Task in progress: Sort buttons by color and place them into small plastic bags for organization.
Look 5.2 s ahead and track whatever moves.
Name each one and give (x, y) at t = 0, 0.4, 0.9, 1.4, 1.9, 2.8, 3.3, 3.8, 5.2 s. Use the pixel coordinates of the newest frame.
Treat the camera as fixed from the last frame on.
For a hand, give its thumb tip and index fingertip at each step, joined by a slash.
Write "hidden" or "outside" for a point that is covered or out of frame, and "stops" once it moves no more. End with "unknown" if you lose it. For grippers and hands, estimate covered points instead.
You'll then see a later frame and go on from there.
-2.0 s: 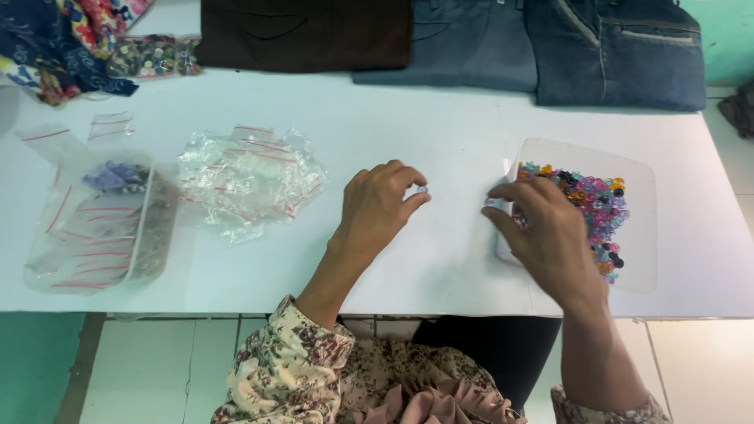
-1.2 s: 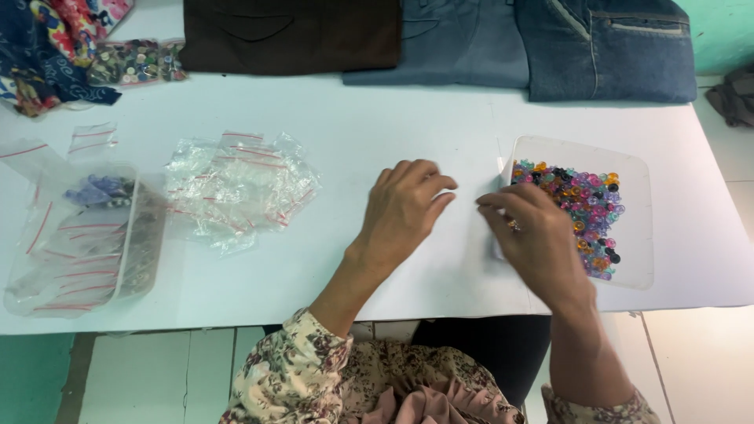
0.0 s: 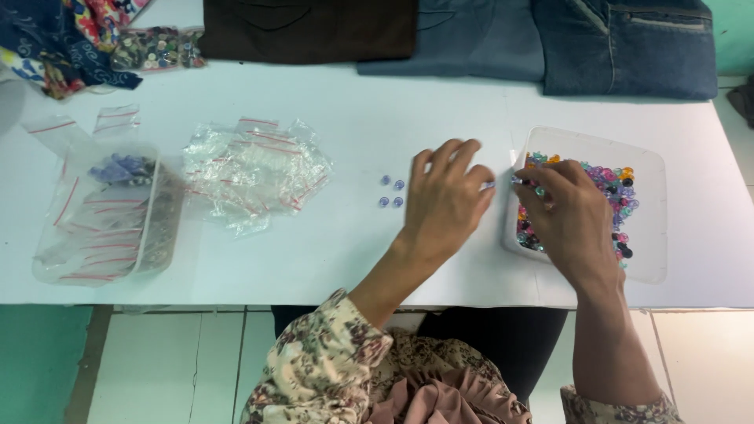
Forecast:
translucent purple button: (487, 186) (376, 219) stops
translucent purple button: (517, 181) (396, 220) (389, 223) stops
left hand: (490, 190)/(485, 179) (381, 225)/(378, 216) (487, 204)/(492, 193) (531, 194)/(550, 194) (538, 196)/(549, 201) (560, 195)/(553, 196) (513, 203)/(500, 197) (378, 239)/(370, 231) (552, 197)/(552, 207)
right hand: (519, 190)/(521, 173) (403, 225)/(398, 217) (528, 210)/(522, 196) (611, 224)/(581, 190) (595, 209)/(586, 204) (574, 210)/(572, 191) (517, 212)/(508, 193) (397, 242)/(389, 225) (571, 230)/(564, 231)

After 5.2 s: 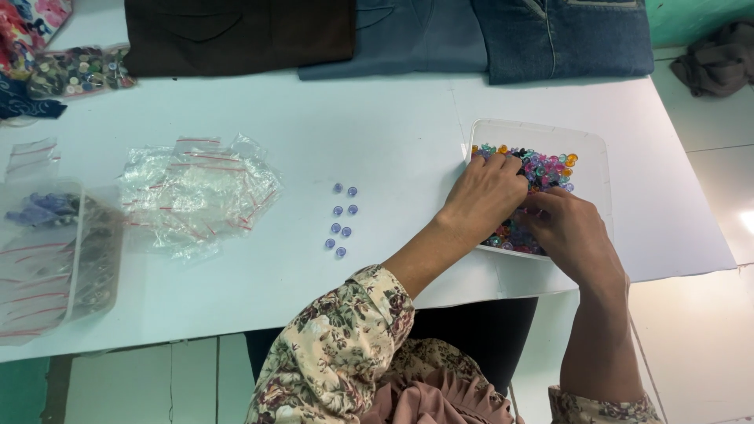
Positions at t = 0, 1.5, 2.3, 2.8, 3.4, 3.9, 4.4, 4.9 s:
small clear zip bag with red stripe: hidden hidden (236, 206) (315, 163) (318, 179) (303, 186) (296, 178) (302, 182)
translucent purple button: (352, 191) (352, 191) (352, 191) (352, 191) (352, 191) (352, 191) (349, 184) (334, 167)
left hand: (506, 186)/(508, 196) (189, 234)/(187, 228) (249, 210)/(223, 188) (319, 163)/(313, 163) (340, 204)/(324, 156) (325, 209)/(316, 161) (316, 200)/(302, 153) (324, 207)/(313, 159)
right hand: (526, 217)/(520, 219) (244, 196)/(237, 182) (272, 194)/(261, 187) (333, 170)/(333, 151) (327, 192)/(325, 192) (332, 189)/(321, 187) (349, 193)/(344, 176) (342, 173)/(334, 156)

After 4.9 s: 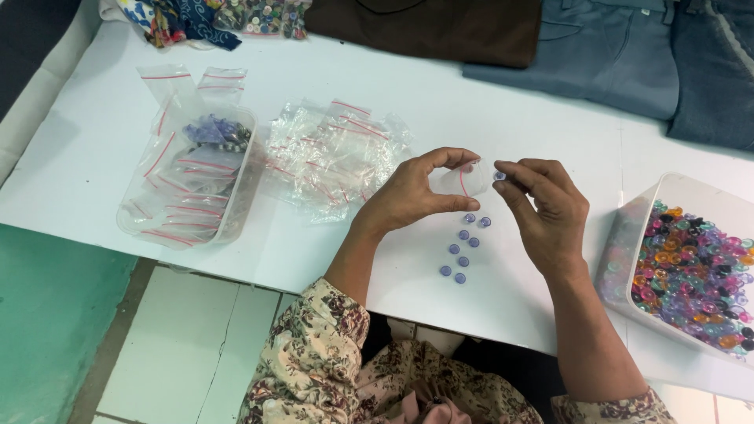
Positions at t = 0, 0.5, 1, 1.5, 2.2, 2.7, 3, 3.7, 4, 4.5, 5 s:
small clear zip bag with red stripe: (459, 180) (461, 187) (460, 179) (460, 180) (463, 188) (447, 168) (451, 173) (458, 193) (460, 193) (442, 162) (452, 185)
translucent purple button: (484, 221) (484, 221) (486, 218) (505, 176) hidden hidden hidden hidden hidden hidden hidden
translucent purple button: (463, 234) (463, 234) (463, 234) (463, 234) (463, 234) (463, 234) (464, 235) (489, 195) hidden hidden hidden
translucent purple button: (474, 241) (474, 241) (474, 241) (474, 241) (474, 241) (473, 238) (472, 236) (496, 198) (494, 195) hidden hidden
translucent purple button: (454, 249) (454, 249) (454, 249) (454, 249) (454, 249) (454, 249) (454, 249) (454, 249) (454, 249) (454, 249) (480, 220)
translucent purple button: (463, 261) (463, 261) (463, 261) (463, 261) (463, 261) (463, 261) (463, 261) (463, 261) (463, 261) (463, 261) (486, 222)
left hand: (478, 212)/(476, 160) (481, 218)/(480, 164) (475, 208)/(472, 156) (476, 211)/(474, 158) (479, 219)/(479, 168) (463, 198)/(460, 145) (465, 203)/(464, 150) (477, 225)/(480, 172) (476, 226)/(479, 174) (454, 195)/(452, 141) (465, 218)/(468, 167)
right hand: (502, 183)/(503, 164) (496, 189)/(495, 168) (477, 228)/(474, 207) (501, 185)/(504, 168) (497, 194)/(496, 177) (472, 244)/(464, 223) (470, 244)/(460, 233) (487, 202)/(485, 185) (490, 199)/(490, 181) (462, 252)/(455, 228) (479, 233)/(473, 215)

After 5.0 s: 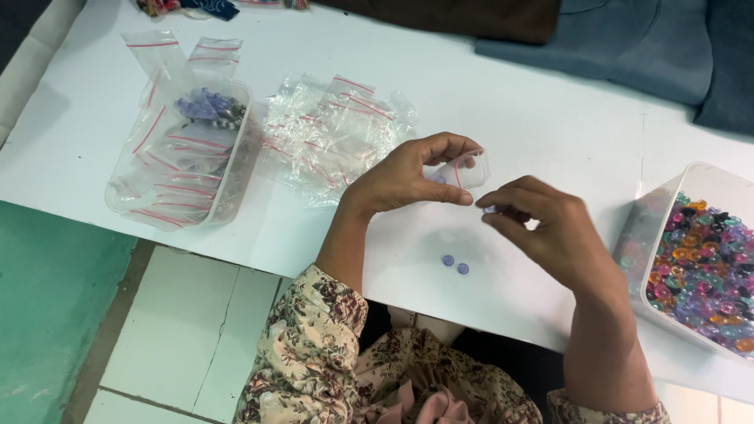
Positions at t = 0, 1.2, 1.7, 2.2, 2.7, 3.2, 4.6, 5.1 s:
small clear zip bag with red stripe: (461, 172) (445, 144) (469, 187) (471, 191) (458, 174) (507, 137) (500, 162) (501, 160)
translucent purple button: (448, 260) (450, 277) (513, 198) hidden hidden hidden hidden hidden
translucent purple button: (463, 269) (457, 278) (518, 199) (507, 196) hidden hidden hidden hidden
left hand: (472, 207)/(478, 152) (453, 182)/(457, 121) (476, 220)/(495, 170) (479, 228)/(496, 173) (452, 143)/(490, 143) (481, 175)/(480, 152) (485, 181)/(477, 178) (481, 171)/(478, 173)
right hand: (487, 224)/(482, 204) (449, 290)/(437, 279) (507, 207)/(510, 194) (502, 204)/(500, 183) (488, 188)/(500, 152) (503, 172)/(498, 165) (487, 171)/(491, 181) (489, 174)/(495, 184)

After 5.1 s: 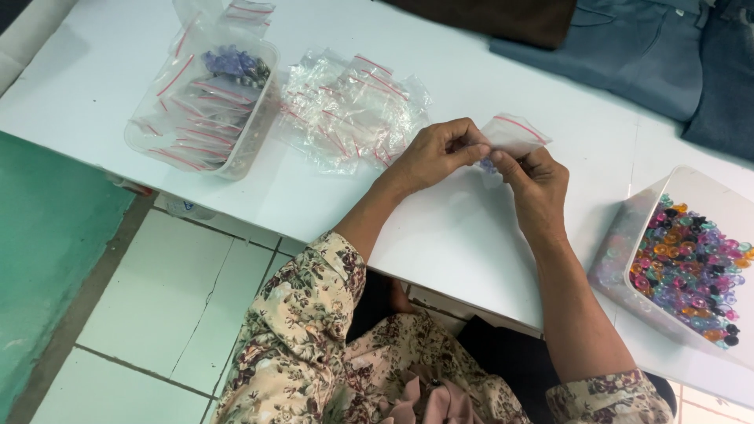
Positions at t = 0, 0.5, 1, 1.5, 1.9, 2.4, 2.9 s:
right hand: (494, 155)/(498, 166) (490, 148)/(493, 160) (498, 142)/(494, 153) (491, 142)/(491, 146) (513, 133)/(510, 136) (513, 134)/(510, 143) (509, 137)/(509, 145)

